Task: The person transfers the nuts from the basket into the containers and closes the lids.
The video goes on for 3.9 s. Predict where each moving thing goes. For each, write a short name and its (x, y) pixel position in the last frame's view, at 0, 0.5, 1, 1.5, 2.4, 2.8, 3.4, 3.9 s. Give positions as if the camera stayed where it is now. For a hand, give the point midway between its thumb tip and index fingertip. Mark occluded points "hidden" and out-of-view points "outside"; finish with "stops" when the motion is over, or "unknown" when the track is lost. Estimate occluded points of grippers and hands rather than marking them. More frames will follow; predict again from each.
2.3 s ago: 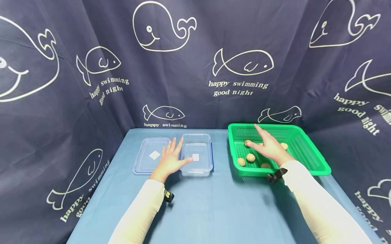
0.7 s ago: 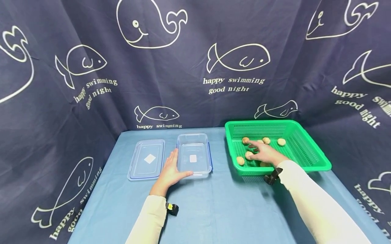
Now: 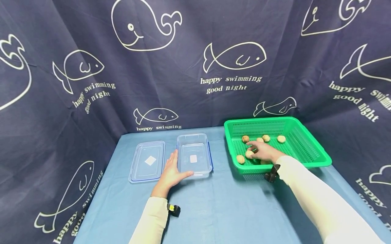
pale walnut: (249, 154) (249, 150) (245, 146) (239, 140) (222, 137) (216, 135) (204, 135) (195, 137)
right hand: (252, 151) (252, 147) (249, 142) (243, 136) (227, 132) (221, 130) (208, 131) (200, 133)

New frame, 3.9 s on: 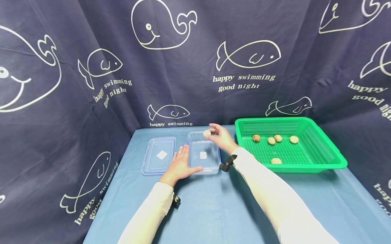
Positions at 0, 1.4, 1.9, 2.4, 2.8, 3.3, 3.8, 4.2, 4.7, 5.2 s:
pale walnut: (206, 134) (197, 134) (206, 160) stops
right hand: (211, 131) (200, 133) (202, 130) (218, 127) (234, 130) (250, 134) (254, 138) (254, 141) (253, 142) (258, 141)

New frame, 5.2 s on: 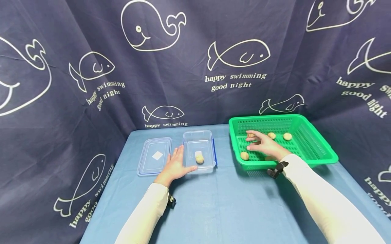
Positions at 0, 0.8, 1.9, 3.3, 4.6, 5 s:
tan walnut: (244, 156) (244, 156) (245, 156) (245, 146) (235, 134) (229, 133)
right hand: (250, 139) (249, 146) (248, 149) (248, 142) (239, 132) (233, 131)

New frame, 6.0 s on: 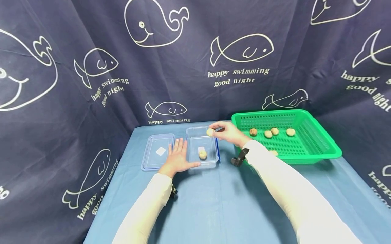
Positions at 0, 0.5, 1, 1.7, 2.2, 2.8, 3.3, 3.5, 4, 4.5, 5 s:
tan walnut: (210, 132) (201, 138) (197, 143) (198, 161) stops
right hand: (213, 131) (205, 136) (199, 142) (197, 144) (204, 136) (229, 116) (248, 110) (253, 111) (257, 117) (258, 121) (257, 126)

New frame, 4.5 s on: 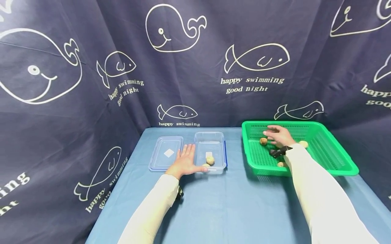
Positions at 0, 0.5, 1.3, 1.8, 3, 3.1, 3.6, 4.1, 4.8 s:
brown walnut: (263, 141) (263, 141) (262, 142) (262, 137) (254, 131) (253, 130) (244, 130) (234, 133) (223, 142)
right hand: (270, 129) (268, 134) (266, 141) (266, 136) (257, 130) (256, 130) (247, 129) (237, 132) (227, 142)

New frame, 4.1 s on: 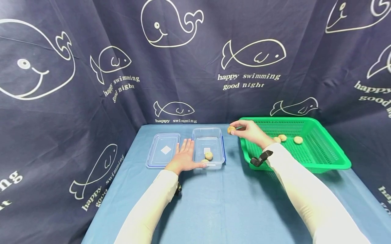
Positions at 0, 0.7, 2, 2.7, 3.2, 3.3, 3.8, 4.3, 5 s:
brown walnut: (231, 129) (220, 138) (215, 159) stops
right hand: (235, 129) (224, 138) (219, 145) (245, 132) (263, 135) (266, 135) (278, 139) (281, 148) (281, 155)

